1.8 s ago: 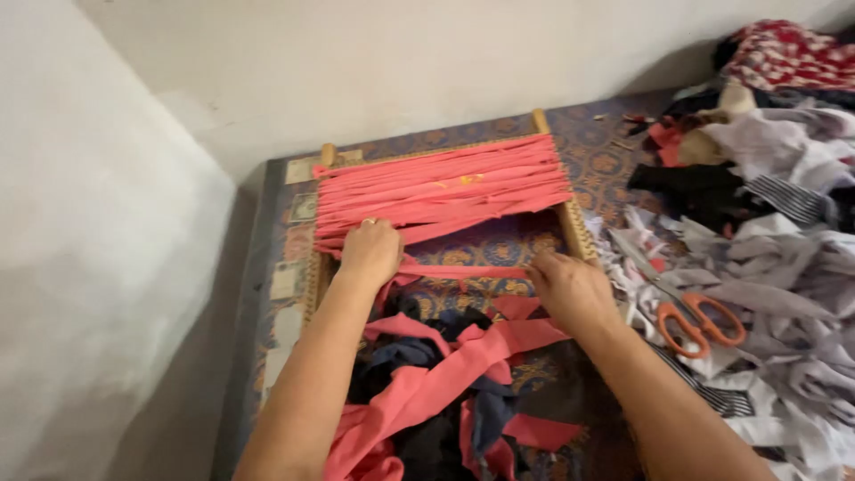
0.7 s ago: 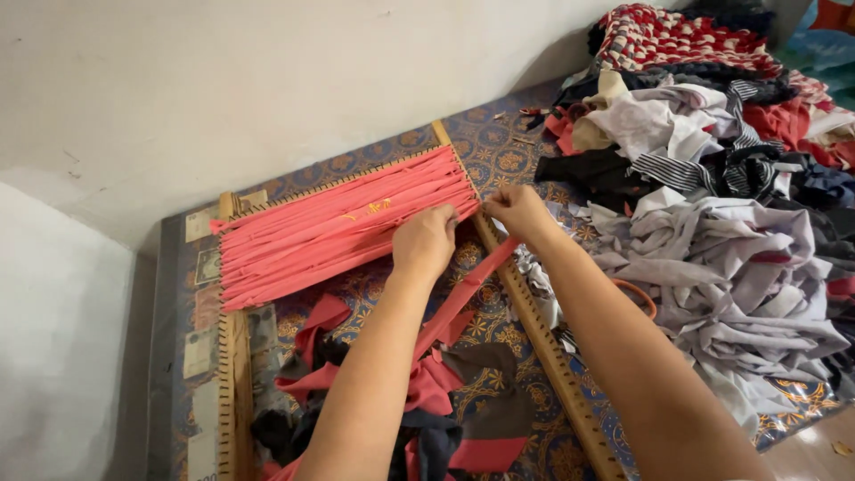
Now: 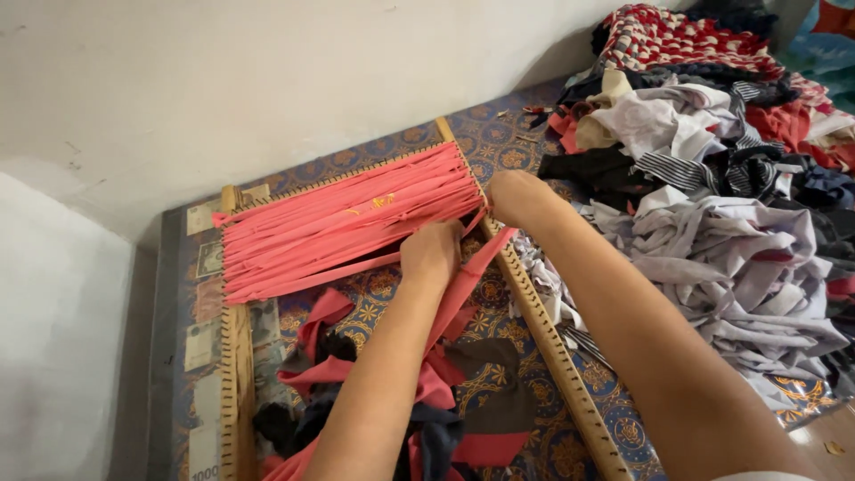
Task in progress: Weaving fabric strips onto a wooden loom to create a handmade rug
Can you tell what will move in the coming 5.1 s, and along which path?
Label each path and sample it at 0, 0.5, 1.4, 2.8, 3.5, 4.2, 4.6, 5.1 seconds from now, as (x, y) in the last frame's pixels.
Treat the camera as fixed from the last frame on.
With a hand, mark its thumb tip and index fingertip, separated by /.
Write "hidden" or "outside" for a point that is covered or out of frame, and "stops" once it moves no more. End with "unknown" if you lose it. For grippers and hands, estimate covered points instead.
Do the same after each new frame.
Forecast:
long coral-pink fabric strip: (474, 270) (462, 298) (576, 337) (540, 307) (532, 372) (393, 376) (425, 411) (378, 388)
left hand: (451, 238)/(460, 239) (412, 373)/(405, 353) outside/(446, 451) (478, 217)/(485, 215) (435, 267)/(454, 238) (383, 309)/(378, 316) (310, 339)/(312, 315) (237, 341)/(235, 329)
right hand: (496, 207)/(494, 207) (500, 200)/(514, 208) (500, 204)/(515, 205) (494, 199)/(497, 199) (473, 289)/(471, 298) (399, 407)/(392, 387) outside (506, 421)/(501, 424)

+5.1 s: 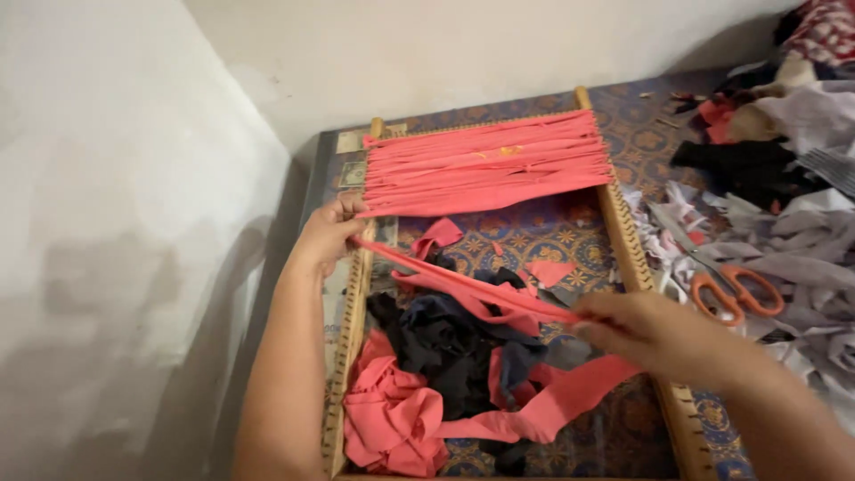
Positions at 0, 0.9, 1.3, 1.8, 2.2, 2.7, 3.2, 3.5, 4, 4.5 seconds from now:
long coral-pink fabric strip: (474, 287) (441, 282) (442, 280) (466, 248) (473, 240) (477, 226) (477, 222) (475, 219) (463, 223) (473, 220)
left hand: (362, 225)/(364, 214) (346, 212)/(349, 212) (344, 214)/(349, 212) (350, 213)/(352, 206) (352, 213)/(352, 216) (358, 214)/(356, 212) (359, 210)/(354, 205) (363, 229)/(359, 211) (352, 211)/(354, 209) (362, 218)/(358, 209)
right hand: (590, 335)/(582, 339) (517, 334)/(513, 315) (519, 330)/(520, 314) (557, 284)/(556, 278) (569, 270)/(567, 271) (581, 248)/(577, 244) (571, 237)/(571, 236) (567, 237)/(567, 238) (554, 253)/(555, 246) (569, 244)/(568, 240)

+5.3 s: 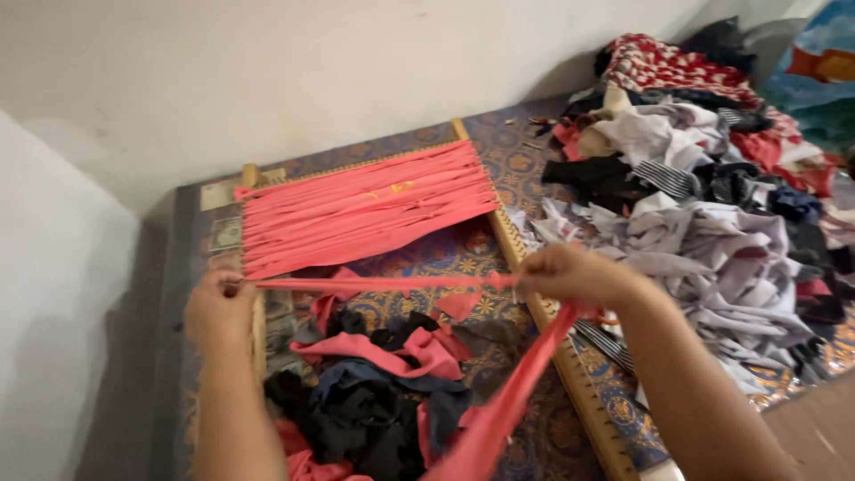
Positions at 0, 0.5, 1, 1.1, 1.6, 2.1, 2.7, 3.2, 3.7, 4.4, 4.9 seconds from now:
long coral-pink fabric strip: (494, 281) (513, 319) (512, 328) (512, 324) (502, 321) (498, 331) (454, 315) (387, 342) (402, 387) (366, 352) (367, 350)
left hand: (249, 289)/(238, 284) (250, 287)/(241, 284) (250, 288)/(242, 283) (252, 289)/(242, 284) (250, 286)/(242, 283) (253, 287)/(245, 282) (267, 246)/(265, 241) (361, 301)/(372, 307) (302, 312)/(306, 297) (240, 303)/(238, 297) (245, 293)/(240, 295)
right hand: (530, 287)/(526, 300) (521, 209)/(524, 209) (516, 211)/(519, 210) (512, 212)/(518, 211) (515, 211)/(513, 213) (499, 217)/(496, 219) (422, 378)/(419, 374) (419, 392)/(415, 377) (530, 452)/(488, 452) (466, 405)/(475, 402) (469, 403)/(479, 394)

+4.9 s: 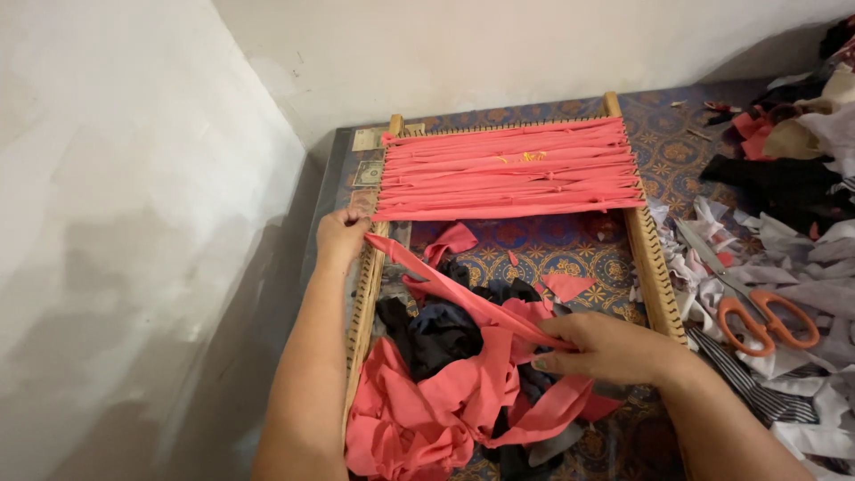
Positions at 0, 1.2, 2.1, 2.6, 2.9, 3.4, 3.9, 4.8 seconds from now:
long coral-pink fabric strip: (461, 295) (532, 232) (597, 251) (612, 330) (611, 329) (612, 330) (613, 329) (622, 330)
left hand: (368, 224)/(364, 225) (371, 225)/(367, 229) (385, 218)/(382, 214) (383, 220)/(380, 212) (383, 219)/(380, 211) (383, 219)/(380, 211) (387, 222)/(387, 213) (408, 236)/(408, 225)
right hand: (548, 364)/(560, 361) (626, 234)/(614, 242) (691, 257)/(686, 268) (678, 197)/(683, 200) (670, 206)/(675, 209) (676, 219)/(677, 211) (676, 213)/(668, 213) (675, 207)/(663, 215)

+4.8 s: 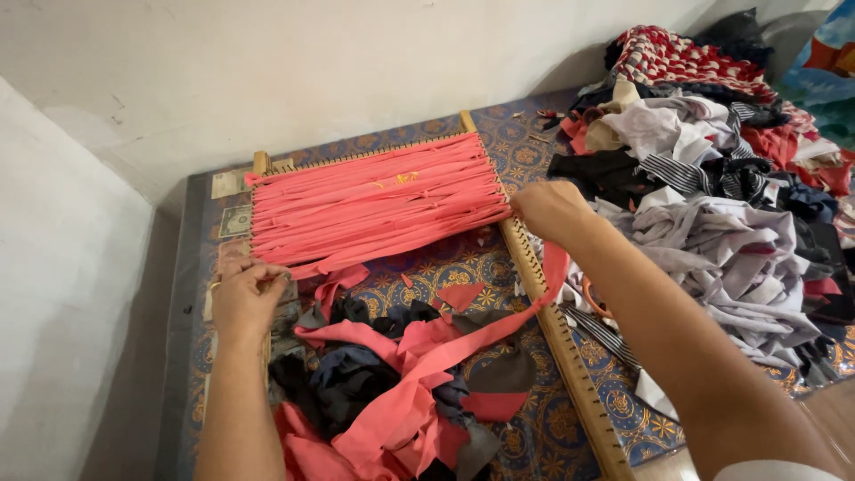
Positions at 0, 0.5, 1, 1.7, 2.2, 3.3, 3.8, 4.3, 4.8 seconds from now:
long coral-pink fabric strip: (508, 325) (496, 328) (468, 270) (365, 425) (350, 389) (351, 350) (352, 349) (355, 351) (382, 296)
left hand: (289, 283)/(287, 272) (288, 280)/(285, 271) (318, 260)/(313, 256) (339, 352)/(351, 321) (243, 299)/(248, 299) (240, 290)/(244, 290) (238, 289)/(241, 288) (242, 294)/(240, 289) (243, 289)/(237, 295)
right hand: (523, 209)/(517, 216) (514, 205)/(513, 214) (448, 301)/(450, 310) outside (469, 463)/(471, 444) (439, 407)/(451, 388) (441, 407)/(454, 388) (443, 407)/(454, 389) (469, 305)/(471, 330)

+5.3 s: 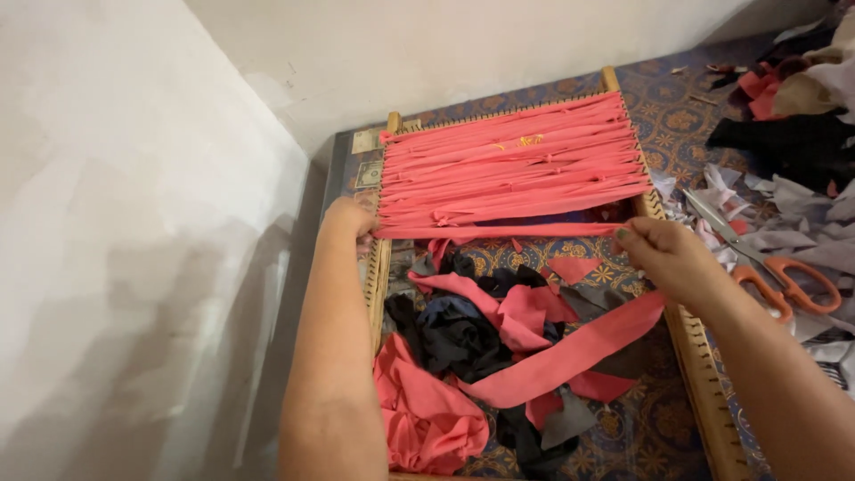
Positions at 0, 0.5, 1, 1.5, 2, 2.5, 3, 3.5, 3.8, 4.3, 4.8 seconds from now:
long coral-pink fabric strip: (521, 231) (535, 242) (599, 329) (662, 314) (766, 298) (719, 311) (697, 309) (698, 305) (702, 304) (695, 312) (693, 312)
left hand: (372, 231)/(372, 230) (375, 242)/(369, 240) (388, 232)/(378, 231) (704, 240)/(710, 219) (696, 228)/(705, 223) (666, 220)/(671, 218) (657, 197)/(654, 195) (685, 185)/(694, 162) (670, 169)/(671, 159) (662, 191)/(659, 186) (651, 197)/(651, 195)
right hand: (625, 238)/(620, 256) (653, 252)/(646, 264) (679, 208)/(685, 203) (748, 239)/(721, 231) outside (727, 223)/(712, 234) (707, 197)/(714, 167) (698, 181)/(693, 178) (684, 176)/(679, 156) (679, 193)/(678, 187) (693, 193)/(682, 192)

